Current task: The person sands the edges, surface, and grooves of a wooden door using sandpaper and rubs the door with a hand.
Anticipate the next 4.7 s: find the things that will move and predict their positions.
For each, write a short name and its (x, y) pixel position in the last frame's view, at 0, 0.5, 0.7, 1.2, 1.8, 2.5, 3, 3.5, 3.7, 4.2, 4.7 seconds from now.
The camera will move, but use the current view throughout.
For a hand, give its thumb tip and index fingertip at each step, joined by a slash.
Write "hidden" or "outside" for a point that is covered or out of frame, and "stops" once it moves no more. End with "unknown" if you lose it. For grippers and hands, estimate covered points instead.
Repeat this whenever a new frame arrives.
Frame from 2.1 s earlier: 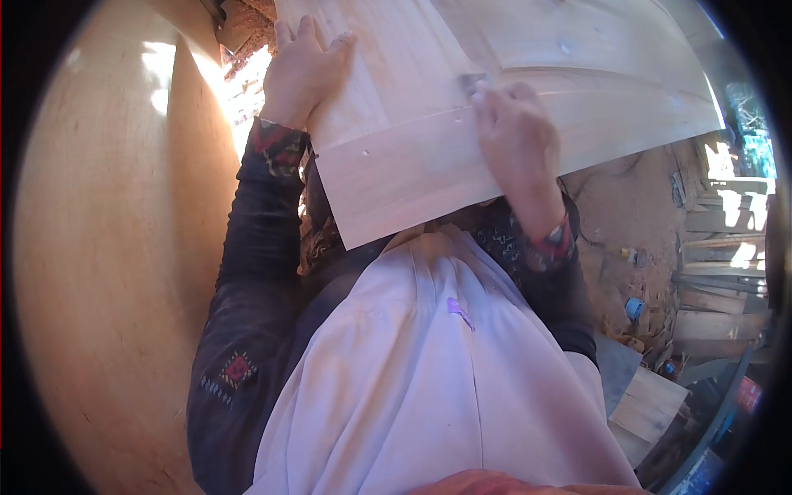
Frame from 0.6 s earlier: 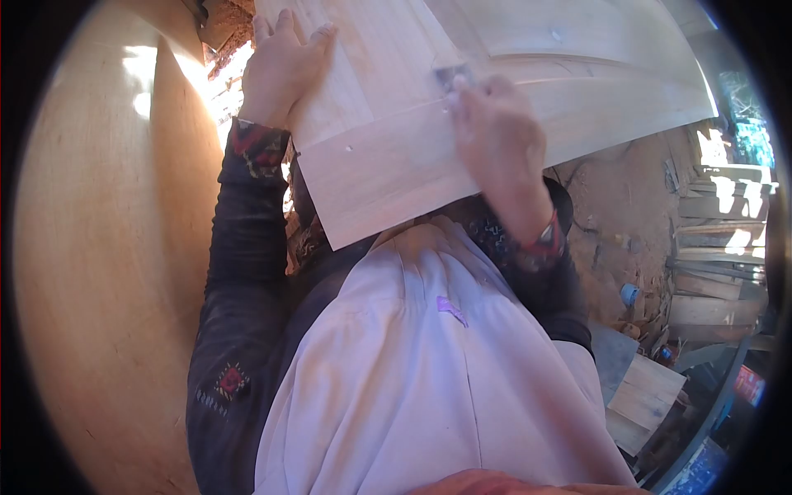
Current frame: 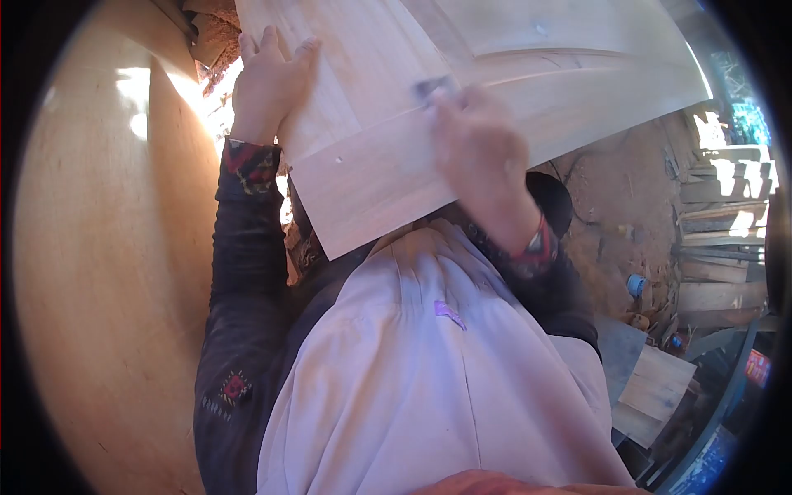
small folded piece of dark sandpaper: (434, 90) (442, 78) (411, 102) (411, 115) (429, 83) (549, 71) (545, 70) (543, 64) (547, 69) (517, 121) (492, 107)
right hand: (428, 118)/(429, 111) (447, 98)/(451, 90) (423, 123)/(428, 116) (416, 130)/(416, 118) (445, 100)/(452, 98) (549, 72)/(549, 66) (547, 73)/(548, 67) (545, 71)/(548, 65) (544, 72)/(551, 64) (527, 108)/(517, 97) (501, 100)/(493, 91)

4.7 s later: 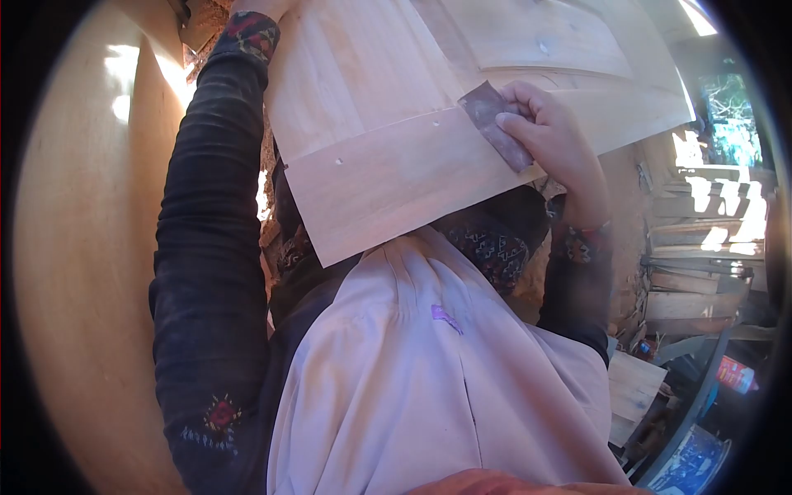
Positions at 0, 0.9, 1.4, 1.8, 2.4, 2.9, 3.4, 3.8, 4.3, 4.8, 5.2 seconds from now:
small folded piece of dark sandpaper: (495, 124) (483, 105) (474, 106) (465, 97) (453, 87) (470, 120) (445, 88) (444, 86) (473, 108) (482, 124) (467, 116)
right hand: (504, 119)/(497, 108) (492, 119)/(483, 84) (466, 130)/(459, 105) unknown

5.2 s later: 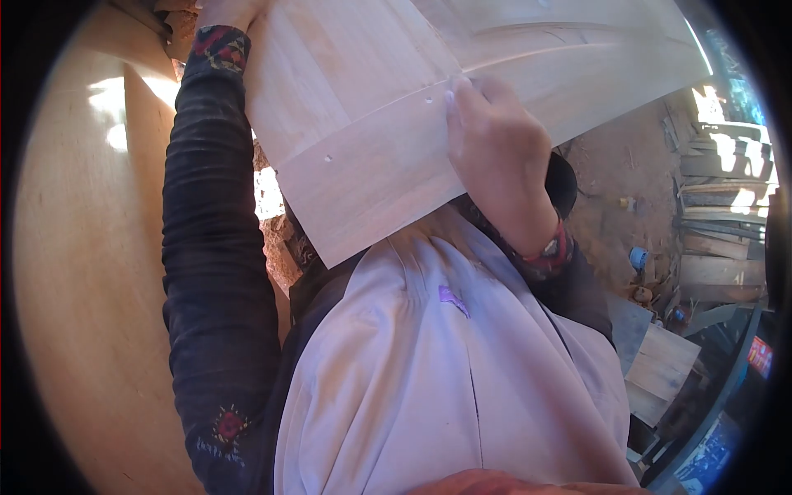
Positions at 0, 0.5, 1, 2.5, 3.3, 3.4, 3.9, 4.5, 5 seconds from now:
small folded piece of dark sandpaper: (464, 83) (426, 55) (453, 75) (451, 86) (433, 82) (434, 58) (414, 79) (456, 57) (440, 104)
right hand: (457, 107)/(463, 103) (423, 78)/(432, 78) (445, 96)/(451, 98) (436, 107)/(437, 97) (430, 100)/(433, 97) (431, 87)/(433, 82) (431, 104)/(428, 101) (465, 89)/(462, 84) (440, 131)/(435, 131)

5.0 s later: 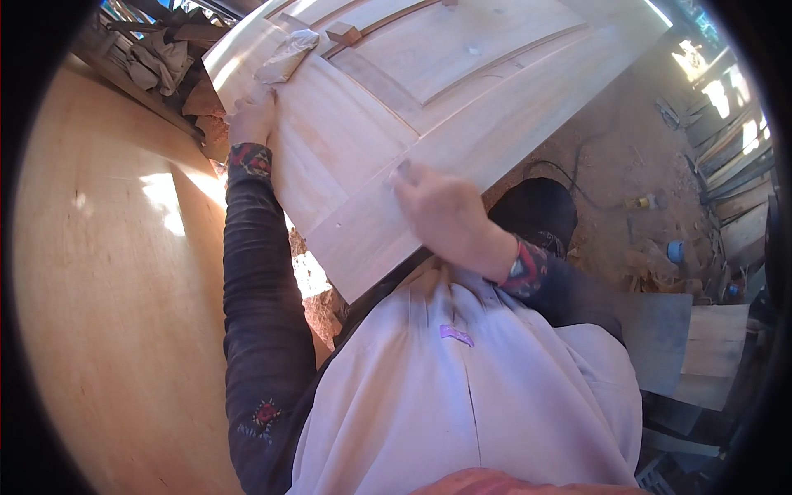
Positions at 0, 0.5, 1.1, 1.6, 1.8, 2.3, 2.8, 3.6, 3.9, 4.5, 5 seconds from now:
small folded piece of dark sandpaper: (402, 170) hidden hidden (544, 74) (545, 74) (544, 73) (545, 73) (544, 72) (542, 71) (542, 73) (547, 76)
left hand: (271, 91)/(239, 103) (274, 93)/(240, 102) (272, 92)/(240, 103) (322, 91)/(309, 66) (416, 131)/(417, 91) (401, 181)/(395, 130) (402, 200)/(404, 153) (378, 226)/(361, 174) (415, 184)/(403, 135) (360, 248)/(340, 200) (350, 263)/(336, 219)
right hand: (407, 189)/(404, 190) (454, 142)/(457, 138) (520, 83)/(520, 88) (539, 68)/(541, 70) (539, 69)/(542, 69) (535, 67)/(541, 67) stops

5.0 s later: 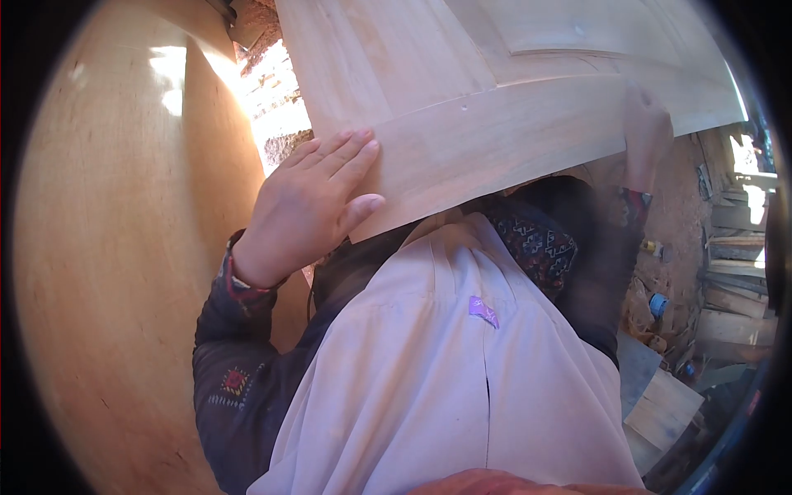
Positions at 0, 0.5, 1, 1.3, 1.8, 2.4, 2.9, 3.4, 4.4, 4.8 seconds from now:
small folded piece of dark sandpaper: (642, 97) (643, 96) (641, 94) (641, 93) (641, 94) (642, 94) (456, 121) (466, 78) (461, 59) (455, 56)
left hand: (372, 198)/(372, 140) (405, 198)/(393, 124) (485, 131)/(487, 69) (488, 181)/(495, 108) (477, 159)/(495, 102) (408, 65)/(408, 39) outside outside outside outside
right hand: (632, 81)/(637, 84) (632, 82)/(637, 85) (632, 82)/(638, 87) (633, 83)/(638, 86) (633, 83)/(639, 88) (637, 78)/(642, 71) (463, 140)/(462, 119) (467, 88)/(471, 84) (460, 77)/(466, 75) (452, 72)/(461, 67)

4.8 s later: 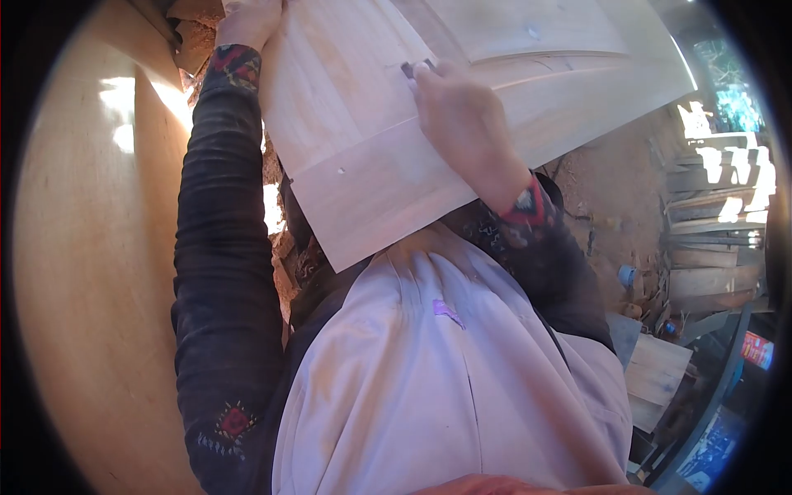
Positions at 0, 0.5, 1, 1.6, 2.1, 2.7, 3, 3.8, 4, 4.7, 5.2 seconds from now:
small folded piece of dark sandpaper: (417, 69) (429, 97) (445, 117) (399, 74) (407, 61) (382, 106) (393, 110) (437, 89) (413, 119) hidden hidden
right hand: (415, 86)/(423, 80) (432, 111)/(436, 107) (445, 128)/(449, 121) (403, 90)/(408, 80) (413, 77)/(416, 70) (410, 126)/(396, 112) (408, 124)/(407, 117) (435, 120)/(438, 115) (424, 125)/(427, 120) (410, 119)/(418, 118) (378, 145)/(392, 141)

